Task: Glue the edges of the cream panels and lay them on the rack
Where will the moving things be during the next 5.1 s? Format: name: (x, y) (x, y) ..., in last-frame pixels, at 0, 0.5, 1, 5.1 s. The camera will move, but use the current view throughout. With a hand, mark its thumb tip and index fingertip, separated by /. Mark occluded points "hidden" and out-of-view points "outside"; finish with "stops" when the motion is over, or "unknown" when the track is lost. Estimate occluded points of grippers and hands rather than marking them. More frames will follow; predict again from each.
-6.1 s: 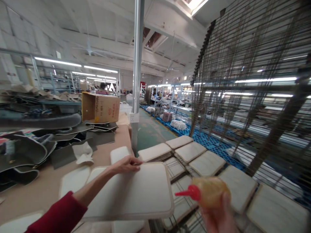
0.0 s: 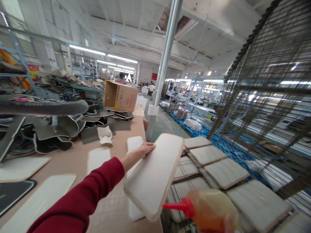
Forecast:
cream rounded panel: (155, 173) (161, 171) (170, 169) (175, 161)
left hand: (159, 147)/(158, 148) (164, 154)/(167, 152) (170, 154)/(176, 148) (176, 154)/(178, 149)

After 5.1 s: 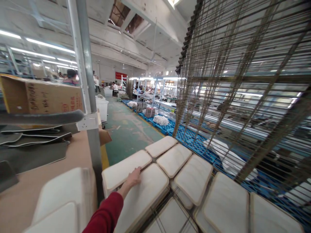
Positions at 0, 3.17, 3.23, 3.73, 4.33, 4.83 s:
cream rounded panel: (138, 195) (139, 205) stops
cream rounded panel: (53, 221) outside outside outside hidden hidden
left hand: (139, 181)/(142, 170) outside/(35, 228) outside/(30, 231) unknown

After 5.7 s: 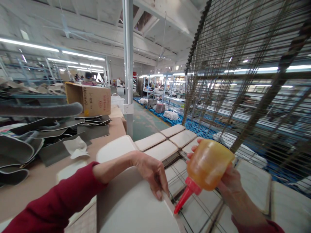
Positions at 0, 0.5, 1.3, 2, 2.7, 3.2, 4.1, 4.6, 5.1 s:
glue bottle with red nozzle: (208, 166) (212, 170) (215, 170) (217, 170) (218, 176) (215, 181) (217, 187) stops
cream rounded panel: (134, 207) (135, 211) (131, 207) (128, 199) (126, 200) (122, 204) (120, 202) (116, 202) (123, 197)
left hand: (159, 204)/(169, 207) (162, 206)/(171, 209) (155, 192)/(164, 194) (151, 181)/(156, 183) (149, 173)/(150, 176) (148, 173)/(147, 177) (144, 167)/(145, 172) (140, 163)/(140, 168) (139, 161)/(139, 166)
right hand: (229, 163)/(201, 141) (234, 168)/(203, 144) (236, 169)/(210, 148) (236, 172)/(218, 154) (234, 180)/(222, 159) (231, 184)/(217, 162) (233, 190)/(217, 167) unknown

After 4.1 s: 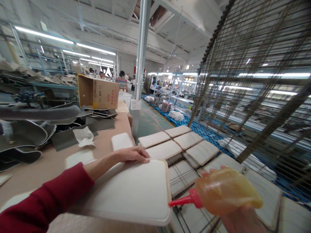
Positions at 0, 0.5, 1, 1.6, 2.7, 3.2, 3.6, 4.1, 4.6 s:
glue bottle with red nozzle: (225, 193) (226, 193) (226, 193) (213, 182) hidden hidden (204, 188) (204, 190) (202, 193)
cream rounded panel: (124, 192) (120, 192) (127, 189) (130, 185) (132, 187) (135, 188) (138, 186) (139, 182) (139, 180)
left hand: (150, 163)/(149, 168) (146, 158)/(145, 163) (144, 157)/(143, 161) (143, 155)/(140, 159) (145, 152)/(142, 156) (147, 149)/(145, 153) (148, 146)/(146, 151) (145, 144)/(146, 148) (142, 144)/(144, 147)

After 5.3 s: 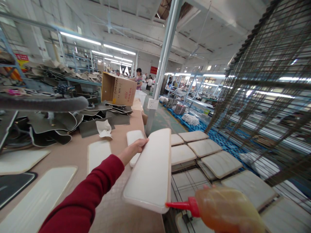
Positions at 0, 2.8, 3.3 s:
cream rounded panel: (152, 171) hidden (172, 162)
left hand: (151, 140)/(153, 143) (152, 161)/(159, 161) (176, 153)/(175, 144)

